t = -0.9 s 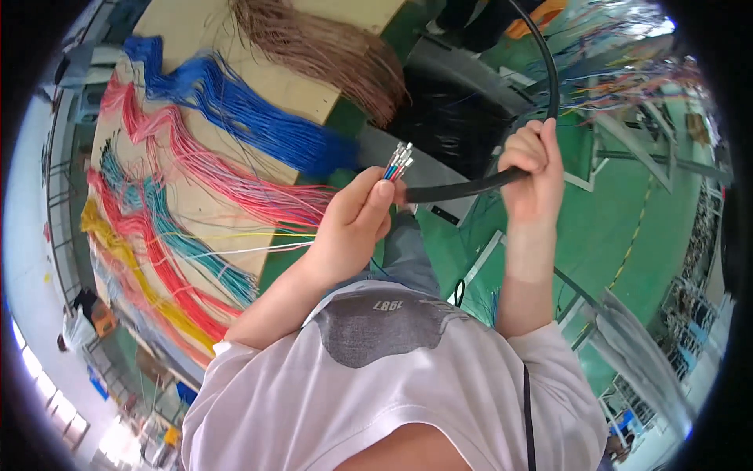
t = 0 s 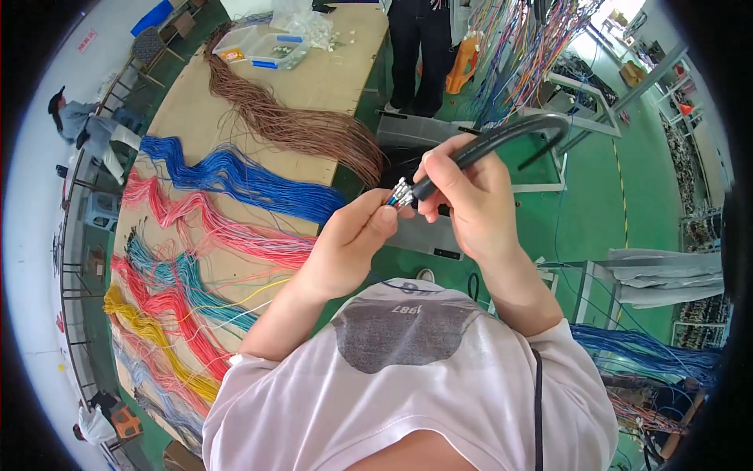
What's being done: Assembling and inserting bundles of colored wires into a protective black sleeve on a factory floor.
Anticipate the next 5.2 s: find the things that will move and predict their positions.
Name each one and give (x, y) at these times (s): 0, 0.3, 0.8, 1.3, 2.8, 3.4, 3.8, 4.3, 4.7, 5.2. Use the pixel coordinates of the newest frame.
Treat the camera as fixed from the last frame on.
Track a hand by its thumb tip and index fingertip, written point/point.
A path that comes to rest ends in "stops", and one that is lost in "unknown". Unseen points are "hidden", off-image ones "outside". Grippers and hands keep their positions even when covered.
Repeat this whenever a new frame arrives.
black protective sleeve: (500, 134) (472, 138) (484, 137) (487, 109) (465, 159) (453, 150) (451, 163) (434, 164) (430, 163) (426, 163)
bunch of multicolored wires with metal terminals: (394, 200) (387, 192) (388, 185) (401, 197) (386, 192) (388, 198) (374, 193) (383, 203) (371, 207) (373, 201)
left hand: (392, 208)/(406, 214) (388, 201)/(399, 206) (396, 197)/(390, 190) (396, 194)/(405, 209) (391, 206)/(383, 179) (377, 194)/(384, 193) (378, 194)/(378, 191) (376, 204)/(383, 195) (373, 206)/(367, 197) (379, 206)/(380, 203)
right hand: (440, 155)/(434, 161) (435, 143)/(423, 156) (434, 142)/(424, 146) (416, 158)/(424, 160) (431, 160)/(417, 156) (417, 159)/(409, 163) (405, 170)/(395, 169) (414, 166)/(402, 169) (414, 148)/(398, 167) (417, 155)/(385, 174)

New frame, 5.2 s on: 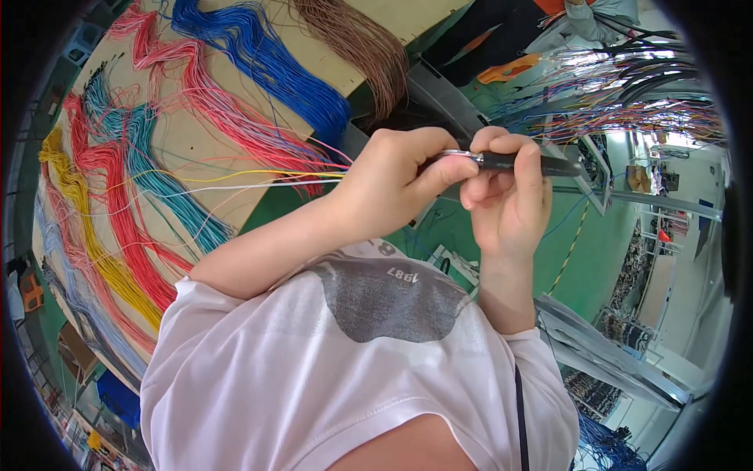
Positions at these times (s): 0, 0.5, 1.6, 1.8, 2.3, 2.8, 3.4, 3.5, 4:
black protective sleeve: (546, 166) (538, 167) (540, 147) (508, 128) (451, 115) (462, 111) (514, 132) (524, 140) (527, 154)
bunch of multicolored wires with metal terminals: (454, 154) (451, 170) (452, 148) (439, 148) (413, 144) (426, 142) (435, 130) (435, 125) (429, 147)
left hand: (463, 165)/(457, 161) (445, 178)/(449, 178) (449, 138)/(443, 147) (442, 132)/(439, 140) (420, 124)/(431, 136) (427, 132)/(437, 147) (420, 140)/(428, 132) (421, 140)/(426, 132) (421, 152)/(415, 143)
right hand: (539, 151)/(498, 143) (525, 152)/(487, 152) (501, 127)/(466, 132) (498, 115)/(459, 122) (429, 149)/(429, 148) (441, 139)/(436, 138) (492, 120)/(466, 115) (497, 122)/(472, 117) (489, 145)/(477, 135)

